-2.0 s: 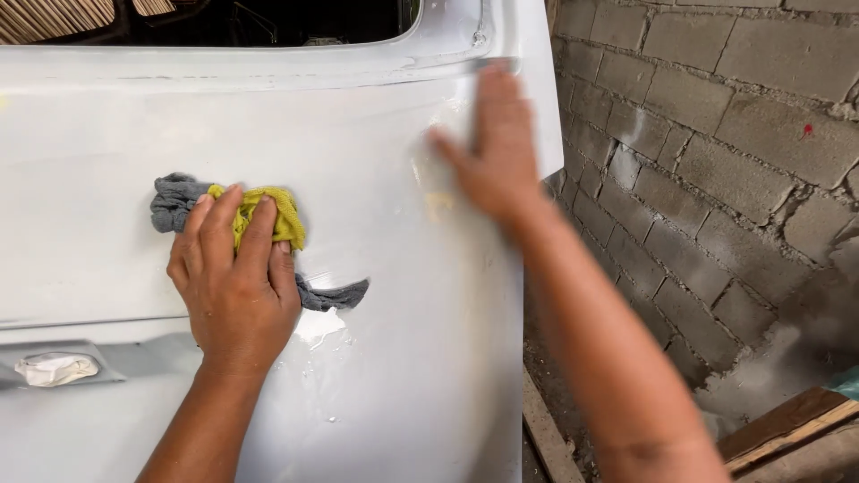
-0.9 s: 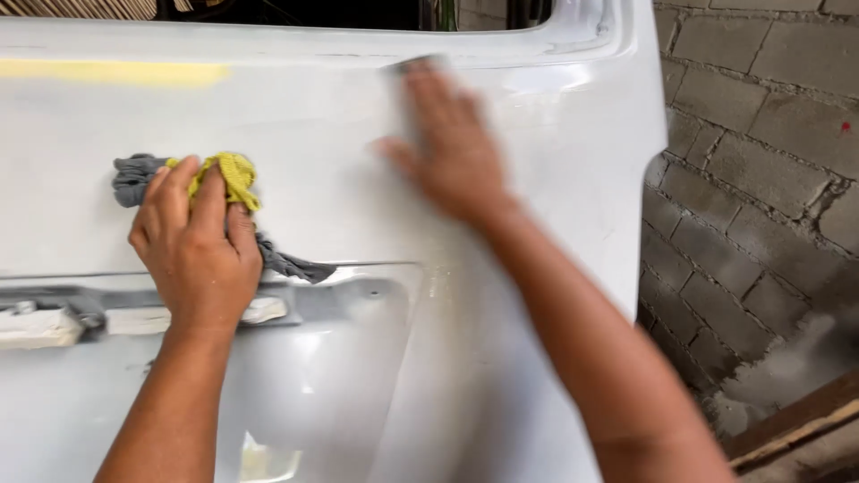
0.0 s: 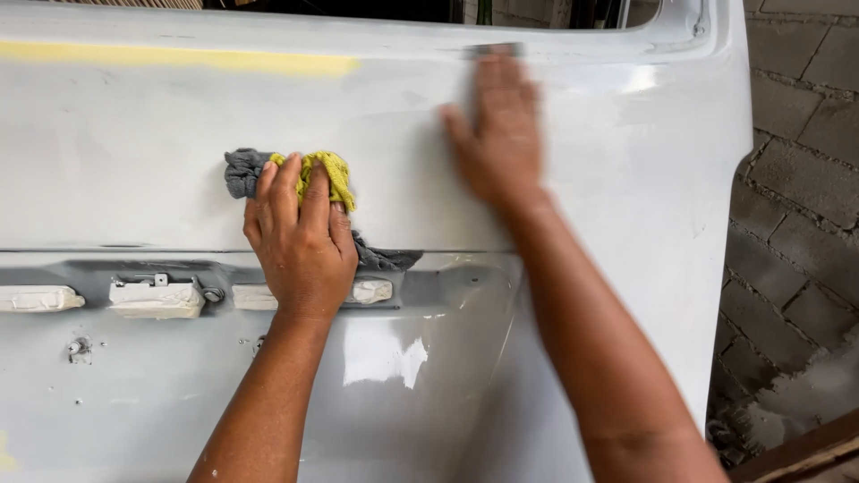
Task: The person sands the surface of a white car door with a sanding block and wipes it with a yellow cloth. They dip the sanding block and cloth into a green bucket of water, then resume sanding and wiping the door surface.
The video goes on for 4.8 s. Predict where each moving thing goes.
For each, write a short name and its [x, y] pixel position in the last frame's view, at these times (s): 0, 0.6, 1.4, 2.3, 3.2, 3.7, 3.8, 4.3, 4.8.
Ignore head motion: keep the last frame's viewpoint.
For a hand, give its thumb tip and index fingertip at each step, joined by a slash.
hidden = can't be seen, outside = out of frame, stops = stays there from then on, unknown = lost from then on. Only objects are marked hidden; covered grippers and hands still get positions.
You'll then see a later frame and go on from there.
yellow and gray cloth: [309, 181] [310, 187] [206, 191] [232, 174] [227, 165] [298, 144] [399, 116] [573, 118] [550, 231]
yellow-backed sandpaper sheet: [494, 54] [480, 68] [336, 131] [675, 110] [707, 123] [710, 150] [646, 234] [647, 367] [661, 360]
left hand: [336, 208]/[320, 169] [335, 212]/[321, 172] [236, 216]/[206, 182] [259, 217]/[241, 177] [297, 196]/[279, 161] [389, 182]/[347, 137] [509, 155]/[475, 95] [679, 149]/[692, 89] [639, 237]/[653, 200]
right hand: [443, 113]/[484, 53] [438, 125]/[470, 68] [348, 201]/[330, 144] [593, 159]/[668, 109] [611, 195]/[663, 128] [632, 217]/[706, 151] [584, 323]/[648, 253] [603, 434]/[649, 380] [647, 390]/[658, 355]

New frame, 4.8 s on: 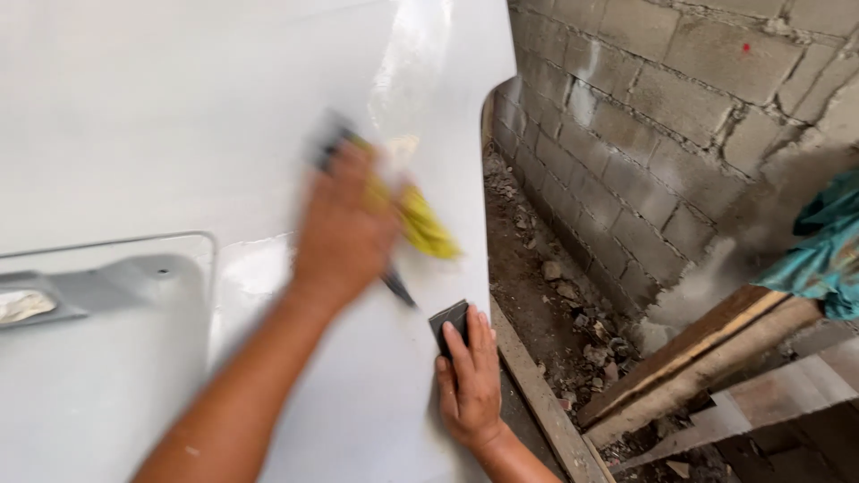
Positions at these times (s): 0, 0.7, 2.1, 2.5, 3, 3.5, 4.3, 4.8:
yellow and gray cloth: [396, 208] [278, 407] outside outside outside outside hidden hidden
yellow-backed sandpaper sheet: [452, 326] [441, 283] hidden outside outside outside outside outside
left hand: [396, 214]/[403, 174] [225, 439]/[222, 395] unknown
right hand: [443, 357]/[448, 322] [428, 304]/[437, 276] unknown

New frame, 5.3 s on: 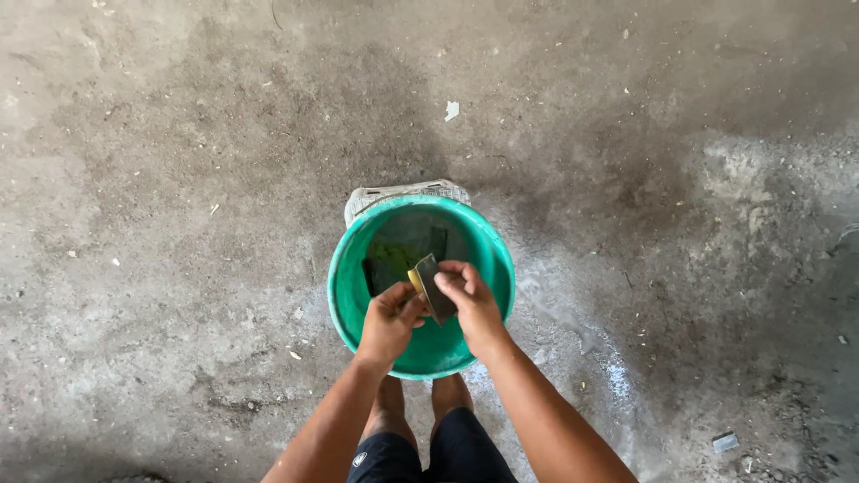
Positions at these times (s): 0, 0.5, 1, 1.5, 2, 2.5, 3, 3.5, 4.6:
yellow-backed sandpaper sheet: [432, 287] [424, 302] [415, 292] [417, 307] [425, 303] [411, 320] [386, 305] [393, 306] [440, 343]
long dark sanding block: [438, 244] [438, 244] [438, 244] [438, 244] [438, 244] [446, 257] [456, 272] [468, 290] [450, 248]
left hand: [422, 297]/[429, 294] [395, 298]/[399, 302] [368, 292]/[376, 296] [380, 310]/[386, 317] [361, 318]/[365, 320] [408, 327]/[411, 299] [378, 311]/[382, 293] [389, 307]/[392, 284] [426, 336]/[433, 327]
right hand: [440, 280]/[440, 265] [447, 284]/[447, 275] [466, 278]/[457, 273] [434, 315]/[457, 275] [496, 282]/[489, 276] [438, 256]/[427, 247] [443, 266]/[449, 265] [466, 279]/[471, 266] [474, 320]/[474, 311]

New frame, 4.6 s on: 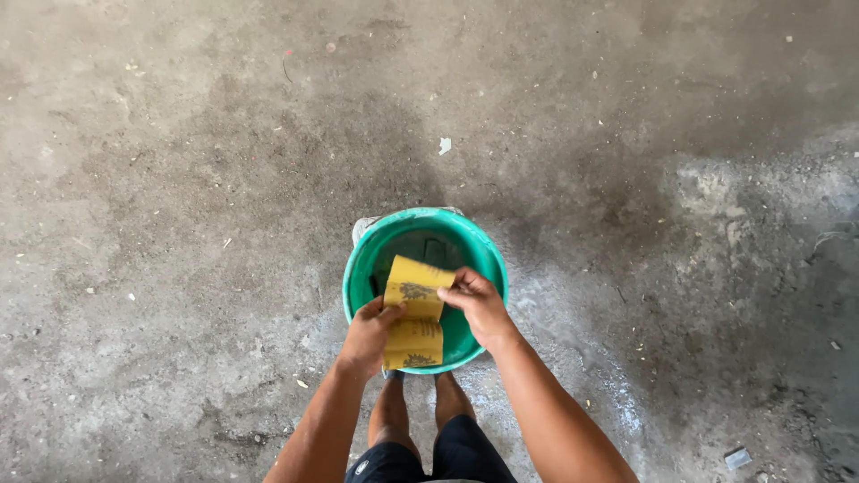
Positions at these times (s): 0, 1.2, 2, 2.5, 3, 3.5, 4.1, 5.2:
yellow-backed sandpaper sheet: [415, 313] [463, 402] [457, 337] [439, 331] [406, 325] [351, 297] [337, 306] [367, 364]
left hand: [402, 306]/[409, 300] [418, 407]/[447, 371] [412, 364]/[410, 326] [407, 334]/[405, 330] [383, 326]/[386, 315] [331, 296]/[334, 299] [317, 302]/[323, 290] [334, 340]/[358, 333]
right hand: [443, 290]/[444, 284] [472, 379]/[469, 359] [449, 367]/[452, 338] [445, 345]/[444, 325] [417, 349]/[420, 320] [401, 336]/[398, 323] [395, 289]/[401, 283] [397, 332]/[394, 324]

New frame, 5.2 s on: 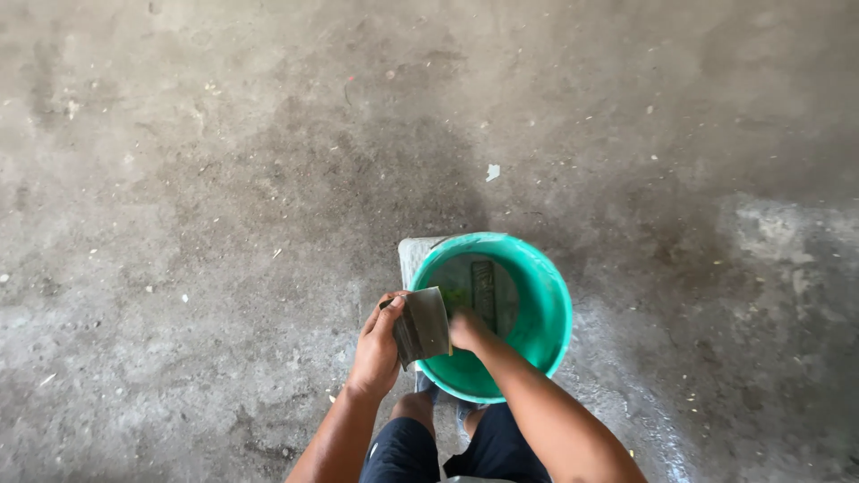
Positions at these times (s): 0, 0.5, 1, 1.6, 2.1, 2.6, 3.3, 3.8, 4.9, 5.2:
yellow-backed sandpaper sheet: [421, 325] [469, 338] [490, 367] [506, 378] [498, 380] [515, 383] [491, 404] [514, 368] [541, 382] [538, 374]
small black sanding block: hidden [486, 287] [508, 327] [530, 343] [530, 357] [538, 354] [529, 361] hidden hidden hidden
left hand: [395, 300]/[414, 297] [432, 297]/[477, 297] [456, 315]/[504, 304] [503, 323]/[531, 302] [504, 346]/[517, 337] [483, 349]/[497, 361] [504, 373]/[514, 355] [498, 338]/[500, 337] [540, 379]/[543, 356] [537, 368]/[529, 336]
right hand: [439, 321]/[435, 316] [492, 329]/[481, 312] [514, 354]/[521, 341] [533, 359]/[538, 349] [541, 366]/[547, 355] [549, 362]/[549, 346] [535, 372]/[542, 358] [554, 404]/[561, 365] [568, 355]/[563, 344] [547, 378]/[548, 350]

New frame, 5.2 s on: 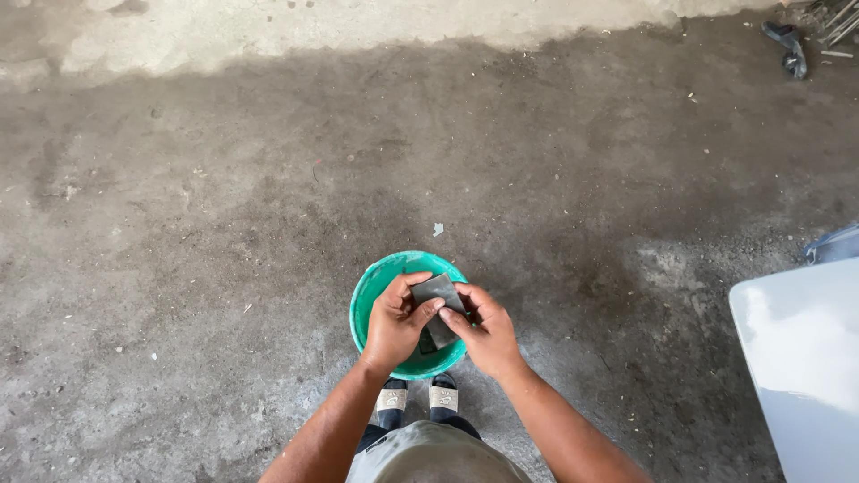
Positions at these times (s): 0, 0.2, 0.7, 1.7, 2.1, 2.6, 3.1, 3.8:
yellow and gray cloth: hidden hidden hidden hidden hidden [378, 314] [401, 276] [579, 219]
yellow-backed sandpaper sheet: [440, 309] [435, 306] [438, 289] [434, 311] [436, 307] [439, 302] [427, 271] [653, 249]
left hand: [438, 303]/[432, 279] [435, 298]/[428, 272] [417, 283]/[412, 262] [429, 288]/[428, 285] [425, 280]/[429, 286] [400, 317]/[395, 312] [401, 290]/[400, 275] [601, 204]/[592, 197]
right hand: [447, 311]/[448, 292] [437, 313]/[439, 289] [441, 305]/[444, 284] [441, 308]/[444, 290] [446, 301]/[443, 296] [443, 303]/[445, 305] [436, 273]/[432, 271] [654, 260]/[662, 257]

